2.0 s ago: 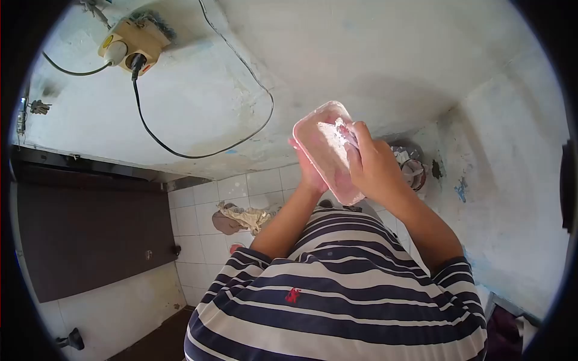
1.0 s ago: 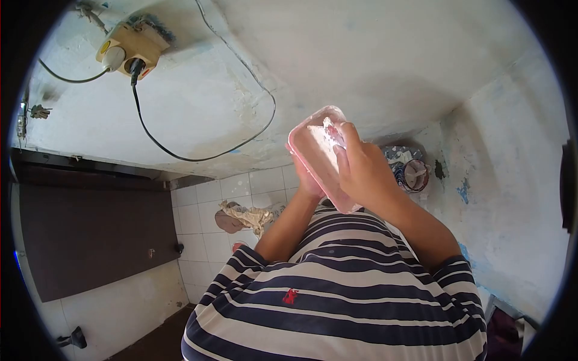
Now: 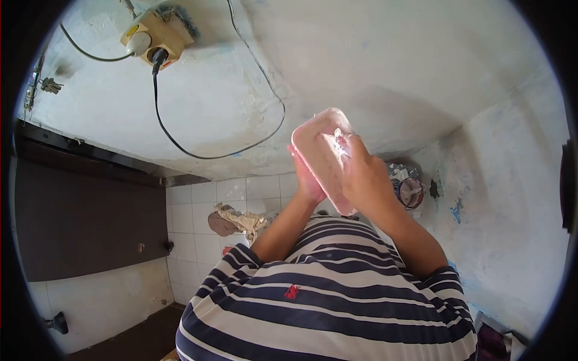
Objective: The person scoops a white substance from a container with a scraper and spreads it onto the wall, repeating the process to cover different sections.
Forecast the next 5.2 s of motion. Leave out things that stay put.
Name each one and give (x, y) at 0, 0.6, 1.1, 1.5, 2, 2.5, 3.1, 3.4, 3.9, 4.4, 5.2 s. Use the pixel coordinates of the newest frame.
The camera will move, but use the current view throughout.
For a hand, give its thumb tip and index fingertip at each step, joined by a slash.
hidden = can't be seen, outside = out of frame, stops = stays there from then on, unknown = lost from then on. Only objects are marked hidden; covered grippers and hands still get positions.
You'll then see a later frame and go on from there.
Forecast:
pink rectangular plastic container: (325, 160) (346, 160) (415, 180) (437, 196) (441, 194) (447, 196) (442, 204) (438, 205) (422, 197) (409, 179) (373, 141)
putty-covered wide scraper: (339, 146) (362, 151) (445, 164) (458, 178) (466, 176) (468, 184) (459, 195) (458, 199) (454, 193) (459, 172) (422, 134)
left hand: (297, 141)/(322, 127) (307, 145)/(345, 126) (384, 160)/(412, 142) (418, 186)/(434, 162) (422, 190)/(426, 162) (428, 195)/(431, 160) (429, 200)/(431, 163) (423, 199)/(429, 165) (401, 197)/(416, 169) (382, 176)/(403, 157) (339, 128)/(371, 122)
right hand: (346, 171)/(347, 148) (365, 162)/(367, 138) (446, 189)/(445, 167) (461, 195)/(464, 174) (466, 187)/(469, 175) (471, 193)/(471, 178) (460, 206)/(463, 187) (460, 209)/(462, 190) (465, 191)/(464, 178) (470, 176)/(470, 163) (435, 142)/(434, 129)

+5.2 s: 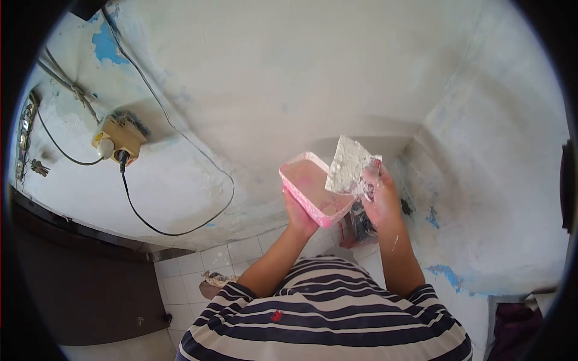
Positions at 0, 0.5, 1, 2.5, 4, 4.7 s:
pink rectangular plastic container: (314, 189) (317, 189) (328, 178) (322, 192) (316, 194) (315, 194)
putty-covered wide scraper: (352, 169) (361, 147) (422, 8) hidden outside outside
left hand: (281, 187)/(309, 171) (278, 183)/(308, 169) (287, 176)/(319, 157) (282, 191)/(312, 172) (276, 193)/(305, 174) (277, 193)/(303, 175)
right hand: (365, 171)/(363, 159) (376, 153)/(373, 140) (443, 17)/(442, 8) outside outside outside

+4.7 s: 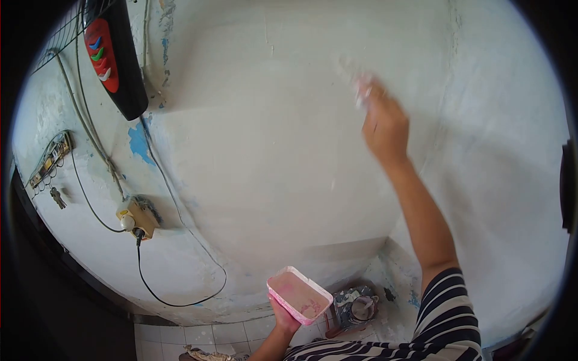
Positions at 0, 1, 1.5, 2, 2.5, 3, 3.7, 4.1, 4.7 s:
pink rectangular plastic container: (299, 295) (302, 293) (303, 291) (296, 290) (291, 292) (276, 297) (273, 296) (268, 296) (261, 301)
putty-covered wide scraper: (356, 79) (333, 147) (307, 129) (293, 29) (301, 15) (337, 8) (325, 2) (283, 150) (273, 134)
left hand: (266, 291)/(290, 278) (269, 291)/(294, 277) (269, 289)/(294, 275) (262, 288)/(287, 274) (257, 288)/(283, 276) (243, 292)/(268, 280) (240, 288)/(267, 278) (236, 288)/(263, 278) (230, 293)/(256, 285)
right hand: (370, 101)/(359, 85) (348, 154)/(334, 146) (313, 152)/(305, 141) (306, 47)/(293, 35) (320, 39)/(305, 23) (353, 35)/(333, 13) (340, 23)/(325, 5) (305, 166)/(286, 157) (285, 158)/(276, 141)

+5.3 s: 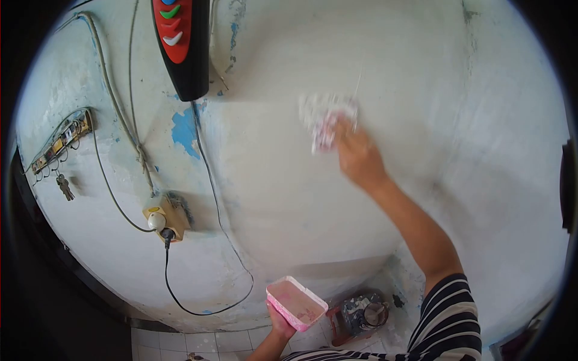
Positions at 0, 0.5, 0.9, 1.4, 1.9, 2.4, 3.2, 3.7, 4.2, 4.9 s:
pink rectangular plastic container: (296, 303) (302, 305) (304, 305) (298, 306) (297, 303) (298, 304) (303, 307) (322, 299) (338, 298) (341, 301)
putty-covered wide scraper: (327, 118) (369, 52) (380, 85) (324, 155) (338, 159) (390, 81) (408, 83) (411, 173) (383, 145) (365, 153)
left hand: (265, 299)/(289, 288) (272, 298)/(297, 289) (272, 299)/(297, 289) (267, 298)/(292, 289) (265, 295)/(291, 285) (267, 297)/(291, 289) (274, 298)/(297, 290) (293, 295)/(314, 283) (311, 297)/(331, 282) (314, 307)/(330, 289)
right hand: (342, 144)/(330, 132) (382, 73)/(373, 56) (399, 106)/(386, 87) (348, 172)/(333, 162) (352, 180)/(342, 168) (403, 100)/(397, 86) (415, 109)/(411, 93) (418, 189)/(413, 177) (390, 164)/(385, 153) (374, 174)/(369, 164)

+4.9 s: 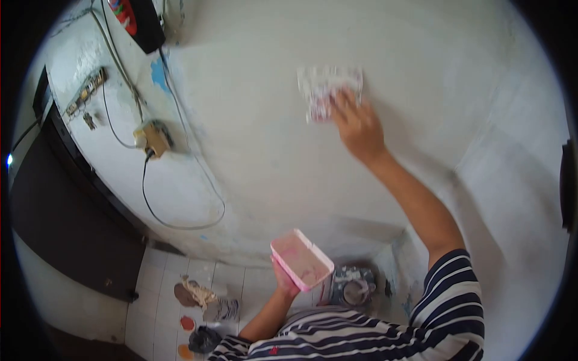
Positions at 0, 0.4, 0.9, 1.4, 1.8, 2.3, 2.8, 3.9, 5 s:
pink rectangular plastic container: (302, 260) (305, 255) (302, 254) (291, 261) (295, 264) (308, 269) (316, 253) hidden (331, 251)
putty-covered wide scraper: (328, 90) (362, 205) (324, 243) (305, 266) (306, 261) (320, 256) (339, 236) (326, 241) (430, 60)
left hand: (270, 254)/(296, 242) (272, 251)/(296, 238) (264, 258)/(279, 237) (256, 268)/(272, 245) (264, 264)/(281, 247) (277, 257)/(300, 246) (285, 244)/(311, 231) unknown
right hand: (339, 116)/(333, 103) (370, 214)/(371, 203) (337, 253)/(333, 243) (316, 275)/(313, 269) (315, 270)/(310, 262) (331, 254)/(324, 247) (351, 238)/(349, 235) (335, 250)/(337, 243) (443, 65)/(443, 56)

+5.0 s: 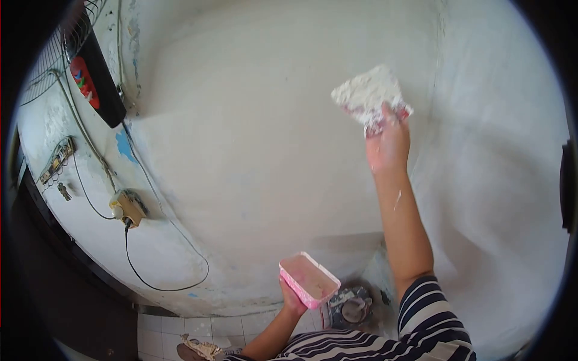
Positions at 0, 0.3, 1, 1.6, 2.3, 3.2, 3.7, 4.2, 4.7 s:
pink rectangular plastic container: (309, 280) (313, 279) (320, 274) (321, 279) (323, 284) (326, 282) (321, 282) (325, 282) (326, 281)
putty-covered wide scraper: (372, 98) outside (346, 15) (349, 38) (358, 30) (352, 91) (363, 46) (373, 19) (367, 111)
left hand: (277, 274)/(301, 262) (280, 273)/(306, 261) (290, 270)/(313, 258) unknown
right hand: (385, 102)/(385, 91) (393, 11)/(393, 4) (363, 36)/(347, 19) (367, 58)/(349, 41) (372, 49)/(358, 36) (360, 105)/(351, 93) (372, 65)/(362, 52) (389, 38)/(378, 19) (383, 124)/(374, 111)

